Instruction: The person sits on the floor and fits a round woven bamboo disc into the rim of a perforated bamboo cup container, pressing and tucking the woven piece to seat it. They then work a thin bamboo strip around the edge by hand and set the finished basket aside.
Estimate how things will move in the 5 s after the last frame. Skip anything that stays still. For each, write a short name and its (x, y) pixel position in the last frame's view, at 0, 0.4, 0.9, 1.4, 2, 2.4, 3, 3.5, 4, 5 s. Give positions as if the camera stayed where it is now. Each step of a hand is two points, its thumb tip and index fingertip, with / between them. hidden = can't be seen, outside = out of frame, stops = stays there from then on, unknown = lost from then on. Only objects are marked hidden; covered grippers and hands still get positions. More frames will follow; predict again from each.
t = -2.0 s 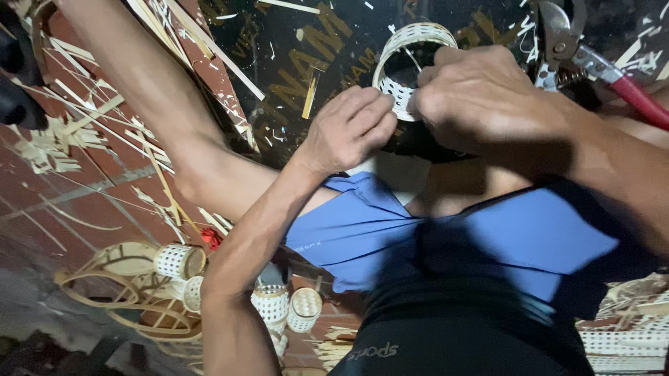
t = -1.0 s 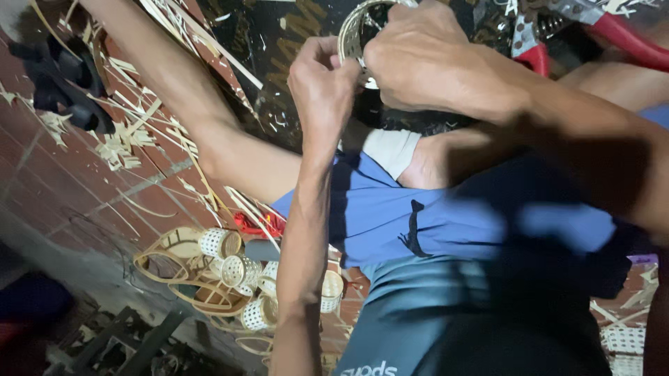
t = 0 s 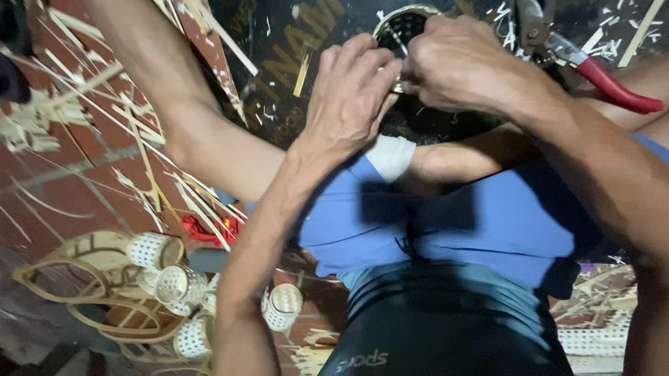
perforated woven bamboo cup: (406, 46) (409, 53) (407, 63) (407, 56) (407, 65) (414, 74) (403, 71) (400, 70) (407, 78) (415, 95)
left hand: (389, 98)/(395, 65) (387, 117)/(386, 104) (386, 128)/(383, 122) (376, 108)/(374, 107) (388, 116)/(392, 108) (398, 135)/(393, 129) (388, 112)/(406, 94) (393, 106)/(417, 89) (396, 108)/(419, 88) (409, 141)/(430, 119)
right hand: (413, 84)/(425, 73) (464, 59)/(458, 55) (452, 113)/(433, 95) (463, 101)/(442, 83) (451, 110)/(439, 100) (462, 124)/(466, 121) (458, 109)/(428, 93) (428, 53)/(439, 35) (415, 30)/(417, 14) (435, 75)/(447, 69)

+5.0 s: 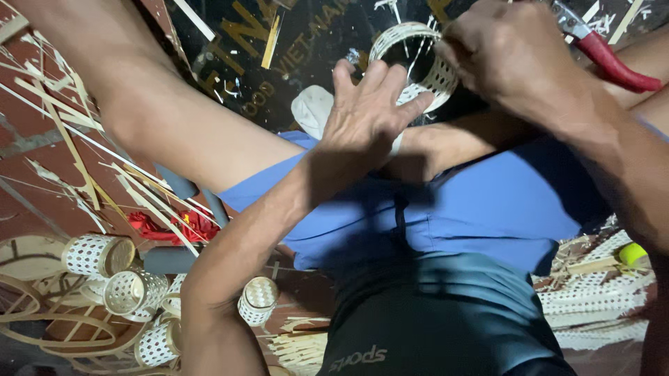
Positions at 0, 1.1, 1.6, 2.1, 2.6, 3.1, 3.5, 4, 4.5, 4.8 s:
perforated woven bamboo cup: (413, 67) (419, 58) (407, 86) (417, 71) (401, 101) (379, 126) (375, 128) (374, 127) (374, 125) (369, 122)
left hand: (404, 119)/(427, 94) (365, 170)/(366, 160) (362, 185)/(368, 179) (389, 186)/(395, 158) (381, 173)/(378, 167) (377, 171)/(387, 157) (378, 170)/(384, 165) (367, 167)/(391, 154) (368, 167)/(380, 164) (362, 167)/(380, 160)
right hand: (438, 45)/(451, 37) (456, 144)/(444, 126) (457, 154)/(434, 142) (461, 170)/(422, 142) (449, 180)/(422, 153) (408, 125)/(406, 78) (391, 110)/(401, 88) (379, 106)/(400, 88) (389, 103)/(391, 70) (411, 167)/(393, 155)

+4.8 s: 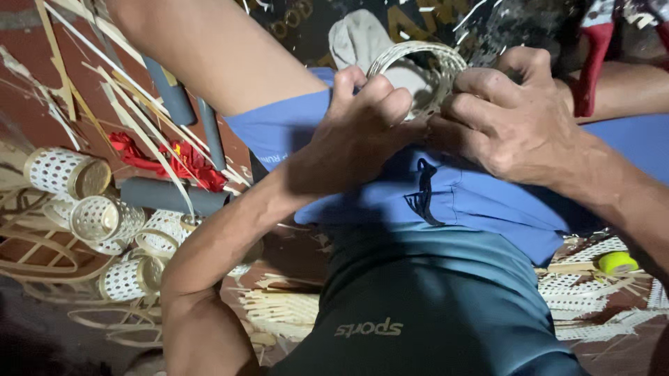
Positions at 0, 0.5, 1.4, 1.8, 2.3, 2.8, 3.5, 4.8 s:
perforated woven bamboo cup: (418, 81) (417, 77) (411, 79) (419, 80) (415, 77) (424, 84) (421, 80) outside
left hand: (397, 132)/(420, 127) (398, 135)/(395, 136) (397, 149)/(391, 145) (403, 149)/(393, 148) (405, 151)/(396, 145) (400, 140)/(377, 139) (407, 159)/(407, 151) (472, 11)/outside
right hand: (449, 142)/(435, 124) (458, 140)/(461, 123) (446, 118)/(449, 109) (456, 120)/(451, 112) (458, 137)/(427, 119) (461, 153)/(446, 139) (471, 140)/(443, 123) outside

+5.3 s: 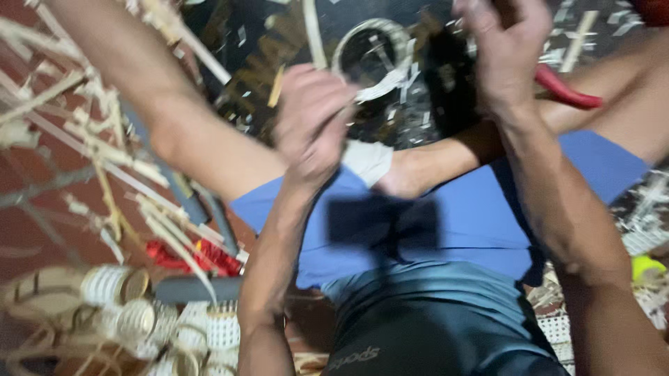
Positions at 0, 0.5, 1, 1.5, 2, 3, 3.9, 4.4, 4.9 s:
perforated woven bamboo cup: (373, 60) (373, 60) (373, 60) (373, 60) (373, 60) (369, 52) (347, 53) (369, 53) (372, 52)
red-handled pruning shears: (554, 81) (554, 81) (523, 85) (446, 127) (479, 112) (560, 28) stops
thin bamboo rim strip: (314, 37) (270, 6) outside outside outside (287, 60) (398, 77) (363, 28) (364, 24)
left hand: (358, 102)/(353, 93) (373, 88)/(374, 73) (378, 79)/(374, 67) (385, 94)/(383, 75) (376, 94)/(373, 83) (351, 100)/(364, 81) (283, 156)/(299, 133) (374, 121)/(380, 102) (383, 92)/(379, 88)

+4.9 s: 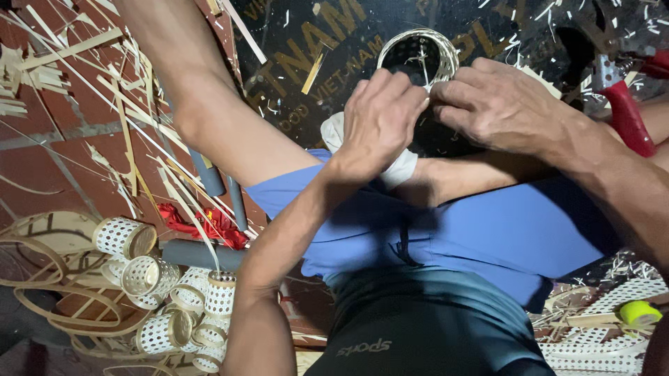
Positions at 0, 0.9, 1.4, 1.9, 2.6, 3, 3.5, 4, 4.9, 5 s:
perforated woven bamboo cup: (418, 65) (414, 69) (409, 72) (404, 64) (408, 66) (407, 69) (400, 66) (416, 69) (414, 74) (413, 75)
thin bamboo rim strip: (414, 33) (412, 39) (408, 41) (406, 39) (415, 46) (415, 53) (410, 43) (429, 51) (416, 60) (416, 59)
left hand: (420, 106)/(418, 101) (404, 104)/(410, 104) (401, 124)/(400, 114) (395, 116)/(389, 115) (400, 120)/(396, 117) (402, 121)/(397, 120) (401, 117)/(401, 111) (416, 118)/(411, 118) (397, 124)/(416, 111) (398, 122)/(415, 114)
right hand: (459, 121)/(444, 109) (457, 129)/(443, 118) (454, 129)/(437, 115) (425, 107)/(414, 91) (438, 103)/(433, 85) (449, 101)/(446, 83) (470, 73)/(468, 53) (468, 107)/(474, 89) (445, 122)/(440, 116) (445, 121)/(443, 112)

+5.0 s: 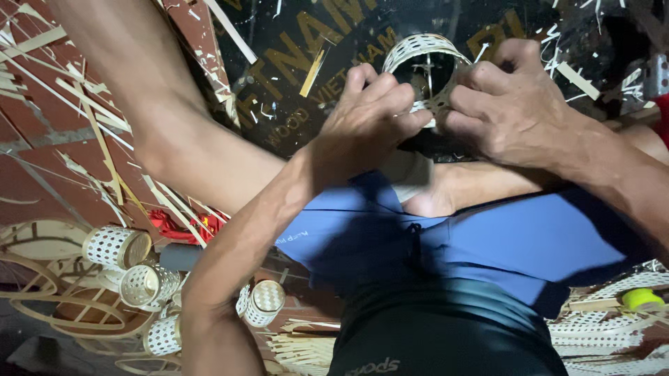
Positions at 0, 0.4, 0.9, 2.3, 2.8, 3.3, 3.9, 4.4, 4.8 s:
thin bamboo rim strip: (429, 51) (415, 40) (434, 35) (434, 52) (430, 43) (431, 39) hidden hidden hidden
left hand: (407, 126)/(426, 117) (415, 127)/(434, 117) (415, 126)/(436, 114) (418, 130)/(419, 122) (394, 116)/(394, 109) (395, 116)/(392, 110) (406, 53)/(388, 11) (392, 50)/(403, 21) (412, 55)/(400, 44)
right hand: (459, 123)/(458, 113) (459, 56)/(463, 36) (456, 122)/(450, 96) (462, 122)/(443, 101) (464, 129)/(452, 120) (465, 125)/(451, 111) (449, 35)/(452, 29) (435, 32)/(457, 29) (467, 46)/(472, 40)

